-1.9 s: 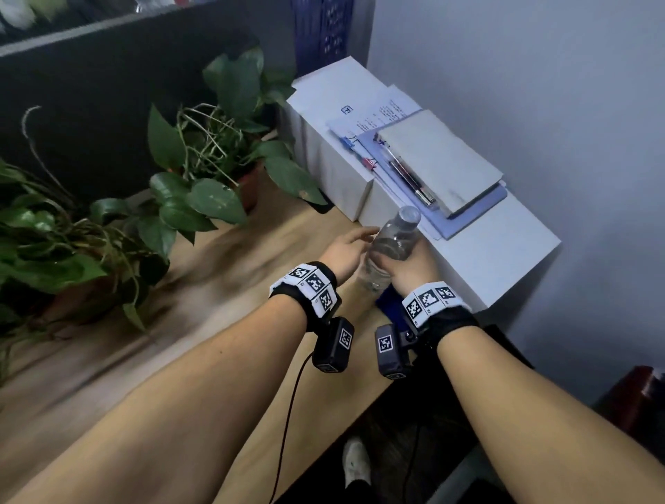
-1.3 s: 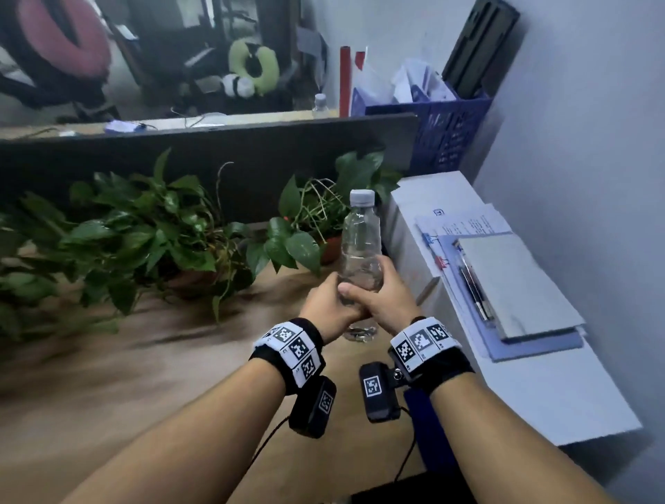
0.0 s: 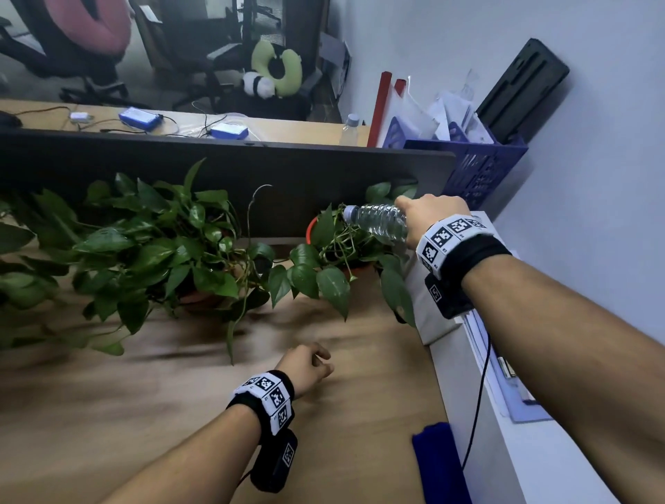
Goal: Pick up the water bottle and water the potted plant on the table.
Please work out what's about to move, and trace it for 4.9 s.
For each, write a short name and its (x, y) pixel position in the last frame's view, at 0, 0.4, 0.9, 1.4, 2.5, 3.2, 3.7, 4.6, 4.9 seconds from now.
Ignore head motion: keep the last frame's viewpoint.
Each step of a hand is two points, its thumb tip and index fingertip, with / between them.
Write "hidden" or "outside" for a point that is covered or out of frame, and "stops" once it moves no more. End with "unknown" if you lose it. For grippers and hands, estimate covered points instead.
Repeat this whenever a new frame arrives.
clear plastic water bottle: (397, 223) (365, 216) (264, 228) (233, 219) (219, 211) (243, 215) (220, 221) outside outside
left hand: (332, 366)/(329, 359) (308, 393)/(304, 385) (232, 410)/(232, 400) (187, 399)/(191, 389) (192, 355)/(197, 348) (200, 363)/(204, 359) (155, 387)/(161, 383) outside outside
right hand: (420, 230)/(407, 212) (385, 224)/(372, 202) (285, 229)/(272, 216) (239, 213)/(231, 202) (212, 240)/(224, 202) (257, 209)/(246, 199) (240, 225)/(226, 209) (4, 199)/outside outside

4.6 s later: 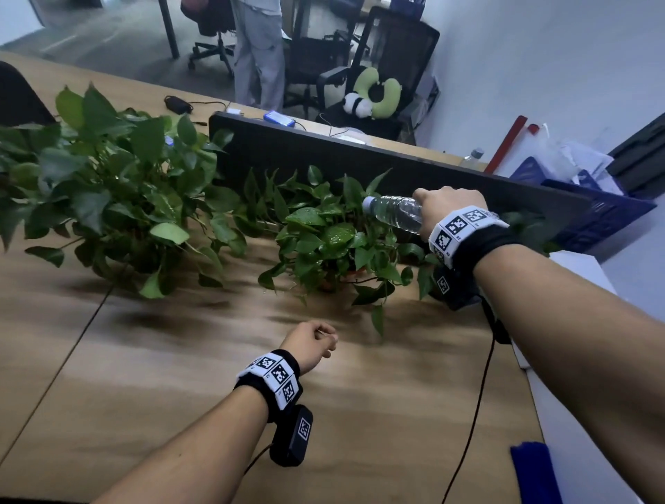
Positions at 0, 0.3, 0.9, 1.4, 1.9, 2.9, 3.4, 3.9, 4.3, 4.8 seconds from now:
clear plastic water bottle: (414, 216) (359, 201) (376, 181) (371, 190) (367, 190) (415, 174) (423, 180) (547, 227) (658, 364) outside
left hand: (331, 331)/(332, 330) (313, 315)/(315, 315) (306, 253)/(308, 257) (331, 242)/(333, 240) (355, 240)/(359, 234) (337, 304)/(343, 305) (339, 303)/(343, 304) (416, 352)/(421, 354) (534, 445)/(540, 450) outside
right hand: (426, 220)/(416, 204) (369, 205)/(363, 191) (352, 197)/(369, 167) (334, 195)/(367, 171) (335, 200)/(366, 170) (424, 172)/(413, 152) (427, 182)/(411, 154) (564, 238)/(555, 212) outside outside

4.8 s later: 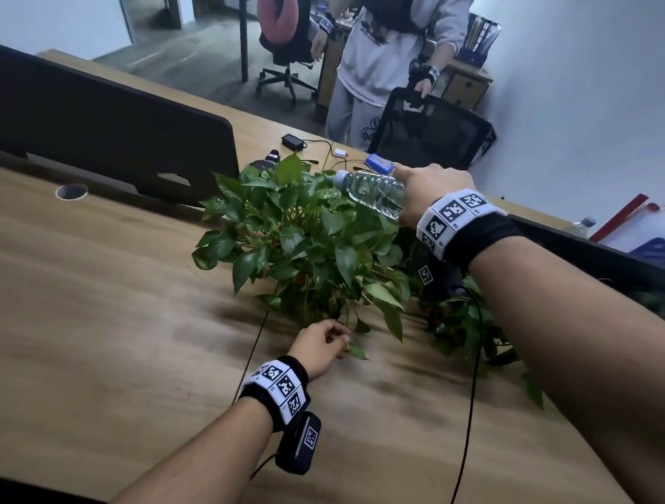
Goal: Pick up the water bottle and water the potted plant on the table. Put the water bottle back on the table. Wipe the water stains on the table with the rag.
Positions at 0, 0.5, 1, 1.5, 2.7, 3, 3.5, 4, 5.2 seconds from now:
clear plastic water bottle: (393, 197) (420, 228) (360, 244) (189, 315) outside (93, 242) stops
left hand: (347, 337)/(351, 337) (384, 335)/(386, 335) (365, 308)/(348, 284) (238, 353)/(217, 332) (69, 329)/(32, 302) (61, 381)/(43, 357) (52, 384)/(42, 366) (15, 404)/(1, 386) outside
right hand: (413, 208)/(400, 187) (436, 232)/(422, 216) (335, 273)/(355, 241) (201, 348)/(211, 307) (92, 343)/(98, 312) (112, 370)/(110, 331) (88, 360)/(81, 328) (113, 318)/(89, 296) outside

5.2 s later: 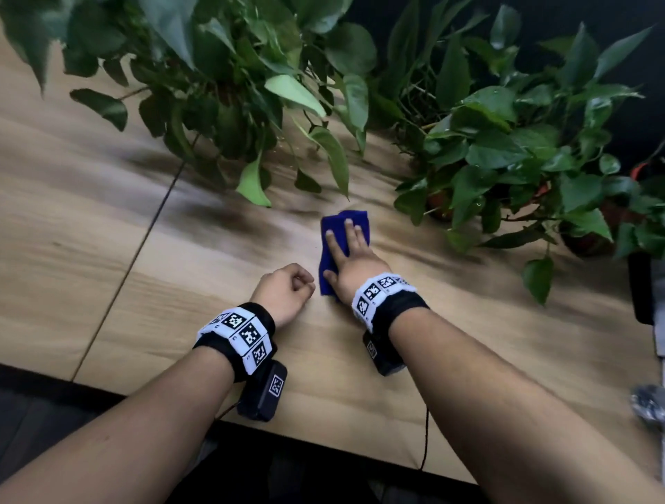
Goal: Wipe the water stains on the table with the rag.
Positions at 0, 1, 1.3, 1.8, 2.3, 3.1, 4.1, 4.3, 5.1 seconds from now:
blue rag: (344, 245) (322, 157) (325, 146) (257, 200) (329, 236) (214, 235) (208, 174) (145, 164) (249, 178)
left hand: (309, 283)/(310, 283) (290, 303)/(293, 299) (312, 338)/(313, 332) (304, 328)/(305, 322) (232, 303)/(235, 299) (177, 297)/(178, 295) (103, 281)/(108, 279) (90, 272)/(95, 269) (197, 277)/(201, 275)
right hand: (327, 269)/(333, 227) (317, 200)/(317, 150) (314, 192)/(307, 151) (267, 245)/(239, 206) (310, 263)/(321, 224) (227, 265)/(216, 233) (193, 207)/(210, 178) (155, 202)/(146, 162) (247, 205)/(239, 168)

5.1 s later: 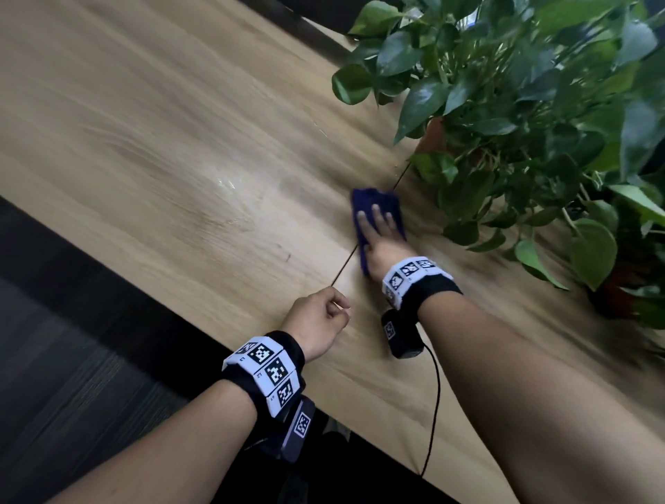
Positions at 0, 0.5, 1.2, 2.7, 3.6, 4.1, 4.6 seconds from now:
blue rag: (376, 221) (528, 258) (653, 285) outside outside outside hidden
left hand: (346, 314)/(350, 311) (457, 388)/(458, 385) (599, 412)/(615, 418) outside outside outside unknown
right hand: (369, 245)/(364, 210) (518, 278)/(525, 243) (630, 310)/(639, 268) outside outside outside unknown

